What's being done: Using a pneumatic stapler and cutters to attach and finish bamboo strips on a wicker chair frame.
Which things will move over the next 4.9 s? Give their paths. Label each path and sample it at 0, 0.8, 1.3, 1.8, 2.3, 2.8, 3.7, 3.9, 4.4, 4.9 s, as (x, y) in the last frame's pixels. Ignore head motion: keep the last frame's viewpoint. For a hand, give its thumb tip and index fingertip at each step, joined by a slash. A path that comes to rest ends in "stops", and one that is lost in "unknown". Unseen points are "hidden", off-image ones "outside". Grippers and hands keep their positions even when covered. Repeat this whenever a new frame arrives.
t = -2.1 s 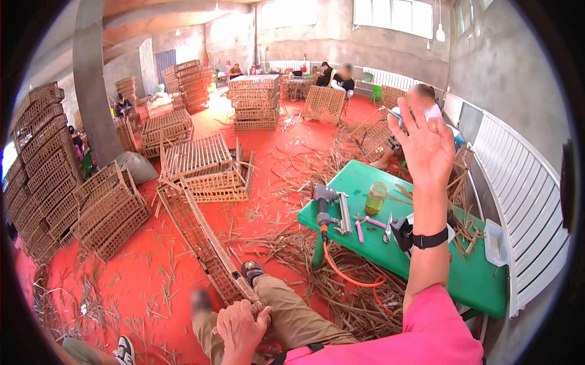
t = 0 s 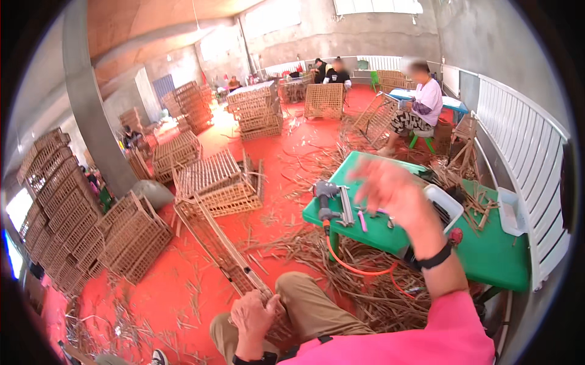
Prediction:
woven wicker chair frame: (222, 254) (230, 250) (232, 247) (226, 243) (227, 245) (221, 248) (217, 251) (224, 246) (232, 249) (240, 267)
left hand: (279, 298)/(261, 302) (282, 295)/(263, 298) (283, 297)/(262, 303) (287, 299)/(270, 300) (287, 299)/(270, 301) (290, 298)/(272, 302) (290, 296)/(272, 304) (289, 292)/(274, 296) (285, 293)/(268, 297) (278, 303)/(261, 305)
right hand: (382, 174)/(358, 165) (273, 307)/(275, 293) (277, 305)/(276, 296) (282, 306)/(280, 293) (284, 304)/(280, 293) (288, 303)/(282, 294) (302, 296)/(298, 288) (316, 288)/(313, 282) (358, 226)/(361, 216) (322, 203)/(340, 189)

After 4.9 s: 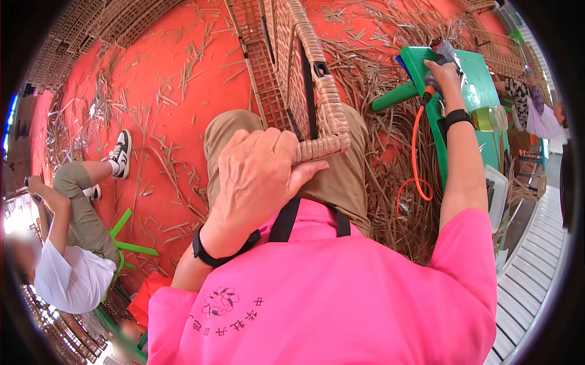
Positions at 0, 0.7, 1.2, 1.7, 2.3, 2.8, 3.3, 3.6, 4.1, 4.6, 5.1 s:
woven wicker chair frame: (288, 64) (275, 71) (261, 79) (259, 79) (262, 81) (264, 86) (262, 84) (260, 83) (259, 82) (269, 64) (291, 52)
grey pneumatic stapler with orange hose: (444, 64) (506, 106) (415, 175) (409, 153) (389, 134) (389, 149) (377, 161) (367, 160) (389, 180) (462, 177) (455, 111)
left hand: (315, 165)/(286, 153) (329, 161)/(293, 154) (328, 157)/(299, 145) (333, 160)/(305, 140) (327, 159)/(310, 130) (327, 161)/(306, 147) (323, 156)/(304, 143) (324, 158)/(307, 139) (321, 158)/(300, 141) (335, 151)/(332, 117) (341, 151)/(337, 125)
right hand: (425, 60)/(450, 68) (507, 115)/(505, 109) (439, 214)/(448, 191) (455, 200)/(456, 174) (438, 163)/(452, 155) (434, 196)/(444, 185) (419, 206)/(431, 191) (415, 200)/(418, 167) (418, 219)/(427, 192) (468, 194)/(467, 174) (446, 120)/(459, 99)

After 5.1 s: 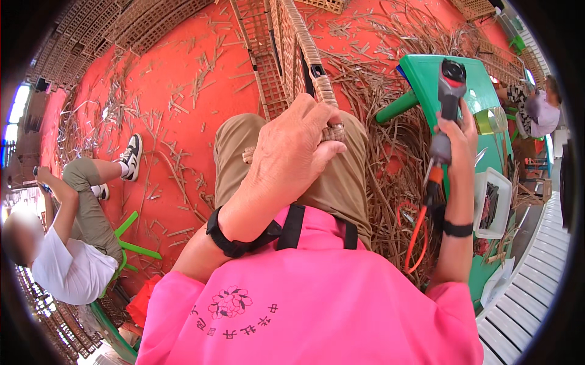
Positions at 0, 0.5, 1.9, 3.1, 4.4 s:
woven wicker chair frame: (288, 55) (287, 52) (263, 22) (277, 53) (284, 47)
grey pneumatic stapler with orange hose: (448, 105) (434, 66) (449, 74) stops
pink-handled cutters: (465, 138) (465, 138) (473, 125) (383, 132) (365, 116)
left hand: (337, 147)/(331, 121) (335, 152)/(322, 124) (308, 116)/(300, 104) (298, 122)/(312, 109) (300, 116)/(306, 101)
right hand: (442, 118)/(455, 98) (422, 76)/(441, 68) (470, 128)/(474, 129) (385, 151)/(393, 100) (396, 116)/(397, 100)

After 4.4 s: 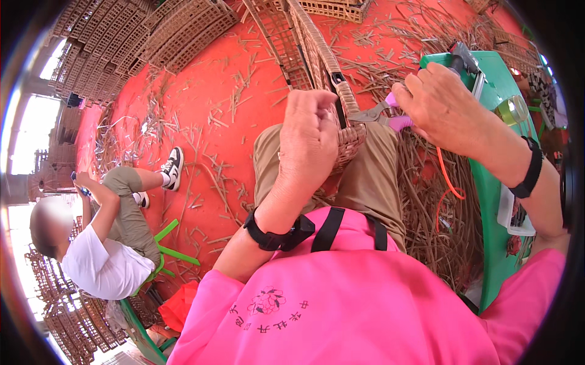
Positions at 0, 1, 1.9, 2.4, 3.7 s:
woven wicker chair frame: (309, 59) (313, 90) (308, 65) (323, 92) (277, 45)
pink-handled cutters: (384, 111) (383, 116) (479, 119) (485, 124) (483, 125)
left hand: (330, 118)/(335, 105) (257, 105)/(275, 102) (369, 147)/(343, 139) (239, 78)/(276, 83) (285, 163)/(261, 162)
right hand: (416, 112)/(413, 96) (401, 128)/(399, 98) (469, 122)/(486, 117) (477, 116)/(499, 111) (293, 20)/(298, 19)

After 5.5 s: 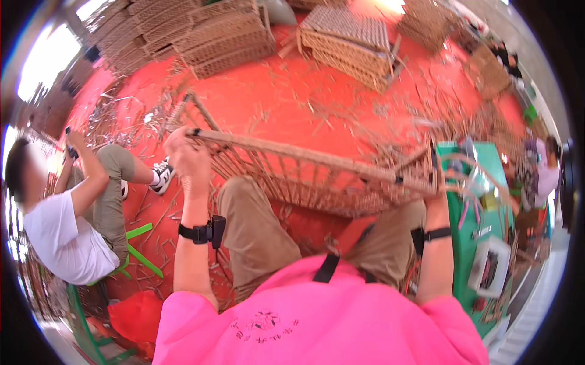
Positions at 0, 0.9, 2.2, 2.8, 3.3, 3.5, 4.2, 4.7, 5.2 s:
woven wicker chair frame: (306, 173) (309, 188) (301, 199) (309, 213) (303, 207) (303, 208) (299, 209) (293, 208) (293, 207)
left hand: (199, 140)/(186, 127) (291, 105)/(282, 100) (338, 255)/(351, 227) (352, 260)/(377, 234) (353, 257)/(355, 231) (355, 255)/(354, 233) (351, 255)/(358, 232) (349, 251)/(359, 231) (345, 251)/(348, 236)
right hand: (433, 169)/(427, 157) (400, 222)/(369, 224) (393, 254)/(378, 259) (382, 285)/(367, 280) (389, 254)/(377, 264) (381, 257)/(371, 269) (374, 250)/(363, 261) (372, 252)/(370, 263) (364, 191)/(357, 195)

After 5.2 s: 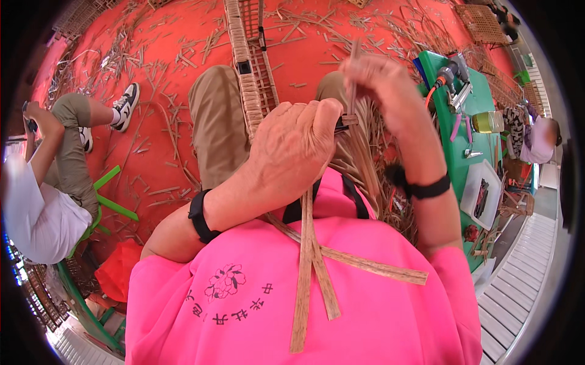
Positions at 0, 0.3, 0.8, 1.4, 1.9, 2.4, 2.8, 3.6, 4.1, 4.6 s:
woven wicker chair frame: (252, 62) (262, 55) (246, 54) (251, 65) (262, 41) (282, 50) (289, 72) (294, 66) (285, 22) (295, 67)
pink-handled cutters: (462, 123) (462, 123) (462, 123) (462, 123) (462, 123) (462, 123) (462, 123) (462, 123) (462, 123) (470, 143)
left hand: (328, 138)/(331, 113) (335, 138)/(334, 114) (328, 123)/(317, 85) outside outside outside outside (329, 131)/(324, 124) (316, 122)/(310, 122) (329, 120)/(324, 119)
right hand: (349, 62)/(340, 70) outside (345, 103)/(339, 116) (302, 123)/(286, 134) (322, 137)/(307, 138) (321, 90)/(304, 99) (336, 125)/(332, 124) (338, 87)/(333, 89) (367, 66)/(368, 64) (467, 134)/(479, 134)

